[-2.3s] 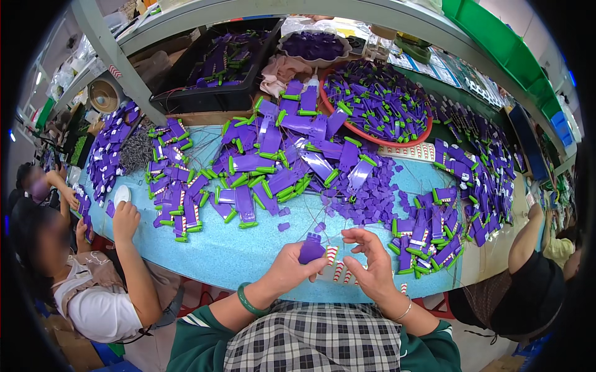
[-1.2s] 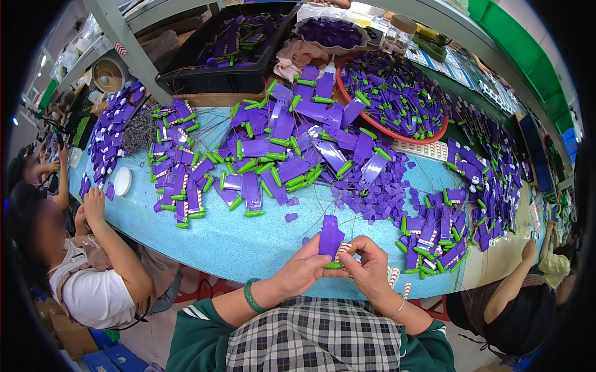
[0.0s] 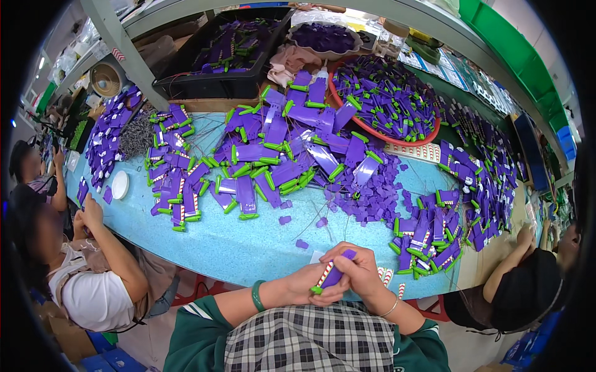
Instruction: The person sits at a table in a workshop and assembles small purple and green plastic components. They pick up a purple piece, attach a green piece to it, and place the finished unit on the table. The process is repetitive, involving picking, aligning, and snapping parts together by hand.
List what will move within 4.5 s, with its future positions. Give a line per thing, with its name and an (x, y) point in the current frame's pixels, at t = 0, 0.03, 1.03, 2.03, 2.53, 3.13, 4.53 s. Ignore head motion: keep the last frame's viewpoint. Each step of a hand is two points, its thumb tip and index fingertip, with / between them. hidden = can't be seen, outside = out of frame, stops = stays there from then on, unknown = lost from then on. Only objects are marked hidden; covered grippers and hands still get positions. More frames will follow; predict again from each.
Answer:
purple plastic body with green end: (332, 272) (333, 272) (330, 277) (356, 237) (341, 252) (318, 260) (325, 253)
red and white teeth sticker: (325, 274) (325, 275) (339, 273) (365, 239) (353, 255) (329, 265) hidden
left hand: (337, 263)/(332, 286) (337, 265)/(331, 287) (321, 277)/(326, 277) (314, 194)/(312, 190) (320, 251)/(322, 239) (324, 271)/(328, 263) (331, 259)/(327, 254)
right hand: (332, 262)/(325, 259) (336, 260)/(326, 259) (328, 266)/(326, 280) (359, 250)/(360, 235) (348, 262)/(347, 246) (337, 266)/(333, 252) (334, 253)/(340, 249)

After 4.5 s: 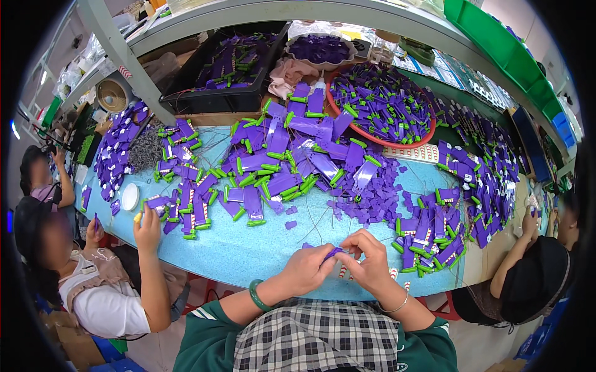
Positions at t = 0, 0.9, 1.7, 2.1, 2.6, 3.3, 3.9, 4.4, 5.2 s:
purple plastic body with green end: hidden (273, 184) (330, 258) (316, 246) (318, 244) (329, 240) (329, 243) (332, 252) (328, 261)
red and white teeth sticker: (343, 271) (343, 271) (344, 265) (350, 248) (342, 244) (342, 246) (341, 249) (346, 256) (338, 258)
left hand: (336, 260)/(332, 256) (279, 193)/(281, 181) (338, 266)/(336, 266) (330, 254)/(328, 253) (333, 251)/(330, 256) (331, 253)/(339, 233) (335, 261)/(342, 240) (339, 262)/(344, 253) (328, 259)/(327, 255)
right hand: (338, 254)/(344, 250) (380, 256)/(385, 244) (349, 261)/(351, 253) (355, 249)/(358, 243) (347, 250)/(353, 240) (338, 254)/(345, 253) (337, 257)/(344, 254) (338, 259)/(348, 250) (354, 243)/(341, 237)

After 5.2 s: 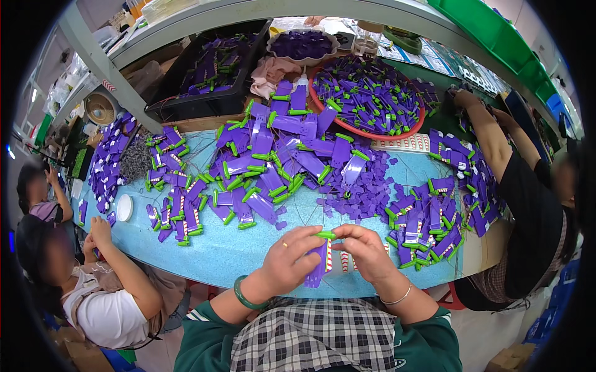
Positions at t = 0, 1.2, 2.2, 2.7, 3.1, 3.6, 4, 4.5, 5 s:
purple plastic body with green end: (319, 259) (353, 242) (343, 240) (340, 246) (343, 257) (322, 253) (305, 252) (273, 222) (341, 254)
red and white teeth sticker: (329, 257) hidden hidden (351, 245) (353, 254) (331, 253) (310, 241) (283, 225) hidden
small green plastic insert: hidden hidden (330, 255) (319, 239) (321, 251) hidden hidden hidden hidden
left hand: (319, 258)/(318, 255) (337, 248)/(334, 241) (328, 259)/(334, 249) (321, 249)/(324, 239) (321, 259)/(325, 251) (333, 260)/(333, 254) (308, 261)/(308, 257) (274, 216)/(281, 211) (344, 261)/(343, 255)
right hand: (345, 240)/(331, 234) (351, 248)/(351, 241) (347, 249)/(339, 241) (348, 255)/(348, 238) (354, 265)/(343, 247) (335, 274)/(331, 249) (361, 236)/(363, 233) (376, 211)/(376, 206) (349, 252)/(355, 249)

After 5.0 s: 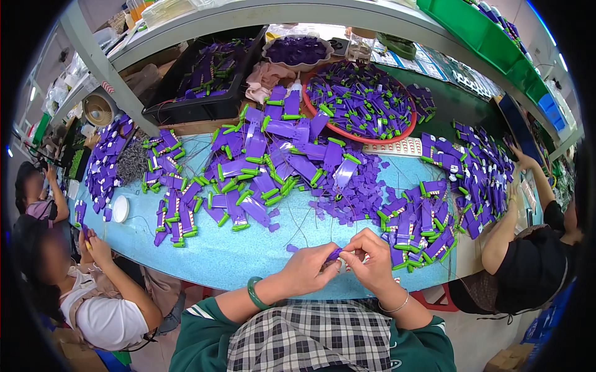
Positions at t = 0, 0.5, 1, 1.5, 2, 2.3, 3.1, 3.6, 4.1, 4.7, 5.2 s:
purple plastic body with green end: (333, 256) (338, 267) hidden hidden hidden hidden hidden hidden hidden hidden hidden
purple plastic body with green end: (346, 171) (346, 171) (351, 167) (297, 225) (315, 247) (321, 256) (320, 241) (320, 243) (326, 250) (326, 252) (334, 266)
red and white teeth sticker: (337, 263) (337, 263) (337, 263) (333, 264) (328, 257) (336, 257) (334, 247) (333, 249) (338, 255) (340, 261) (342, 265)
left hand: (337, 263)/(336, 257) (351, 266)/(349, 266) (345, 182)/(338, 174) (290, 215)/(298, 195) (322, 252)/(328, 248) (332, 265)/(332, 264) (322, 252)/(332, 235) (330, 259)/(335, 242) (330, 259)/(338, 256) (328, 264)/(327, 257) (318, 267)/(323, 272)
right hand: (341, 254)/(347, 251) (349, 252)/(354, 254) (363, 259)/(366, 249) (334, 263)/(334, 253) (334, 261)/(337, 259) (341, 259)/(343, 250) (330, 254)/(335, 252) (330, 256)/(337, 256) (327, 259)/(338, 244) (346, 245)/(331, 240) (330, 248)/(335, 255)

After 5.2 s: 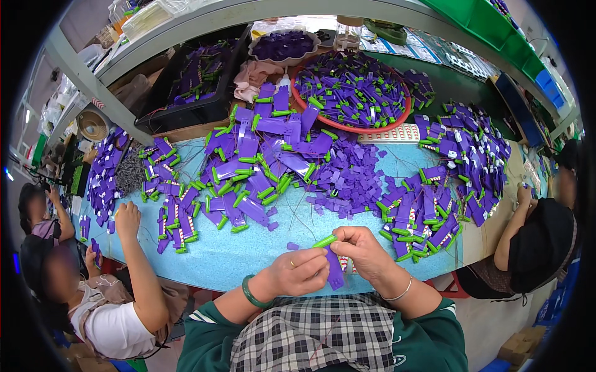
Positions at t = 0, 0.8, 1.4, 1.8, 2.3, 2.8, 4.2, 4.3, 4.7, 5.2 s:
purple plastic body with green end: (332, 263) (349, 248) (363, 226) (328, 240) (336, 242) (319, 253) (308, 236) (315, 236) (328, 248) (335, 253)
red and white teeth sticker: (342, 261) (361, 238) (372, 225) (336, 236) (346, 243) (328, 253) hidden hidden hidden hidden
small purple plastic cap: hidden hidden hidden hidden hidden hidden (328, 236) (331, 237) (335, 241) (338, 249)
left hand: (319, 264)/(324, 269) (339, 250)/(339, 245) (323, 202)/(319, 195) (316, 237)/(316, 227) (315, 242)/(316, 233) (326, 262)/(328, 255) (321, 237)/(319, 233) (322, 238)/(323, 235) (335, 255)/(332, 246) (344, 254)/(346, 257)
right hand: (330, 244)/(335, 250) (352, 246)/(352, 240) (362, 237)/(358, 222) (332, 251)/(327, 239) (347, 252)/(339, 236) (335, 270)/(327, 248) (334, 238)/(333, 234) (336, 237)/(335, 231) (337, 243)/(341, 232) (341, 247)/(347, 245)

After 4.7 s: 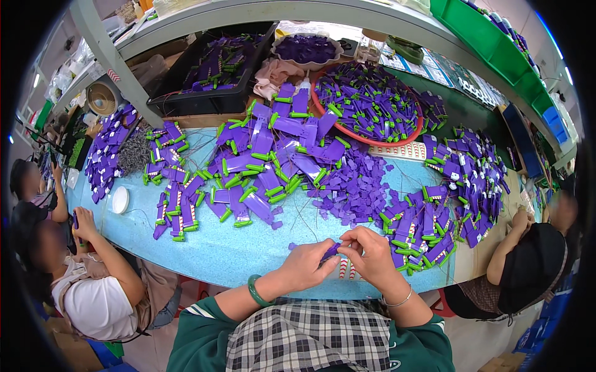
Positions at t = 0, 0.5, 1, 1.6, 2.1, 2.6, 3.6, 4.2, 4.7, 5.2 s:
purple plastic body with green end: (330, 252) (336, 258) (400, 231) hidden hidden hidden hidden hidden hidden hidden
purple plastic body with green end: (333, 151) (333, 151) (333, 147) (319, 230) (319, 249) (317, 244) (321, 239) (325, 249) (334, 262) (325, 259)
red and white teeth sticker: (343, 268) (343, 268) (343, 268) (334, 269) (340, 258) (340, 243) (332, 247) (336, 254) (325, 266) (334, 259)
left hand: (336, 260)/(333, 251) (344, 260)/(344, 263) (339, 157)/(327, 146) (291, 218)/(309, 207) (323, 252)/(326, 251) (330, 253)/(331, 253) (324, 256)/(331, 237) (333, 261)/(337, 250) (337, 258)/(339, 278) (319, 259)/(321, 259)
right hand: (340, 248)/(345, 238) (342, 252)/(348, 251) (396, 239)/(403, 224) (334, 264)/(337, 259) (343, 261)/(346, 257) (336, 256)/(338, 247) (329, 254)/(335, 253) (335, 257)/(344, 256) (323, 264)/(323, 255) (336, 251)/(331, 244)

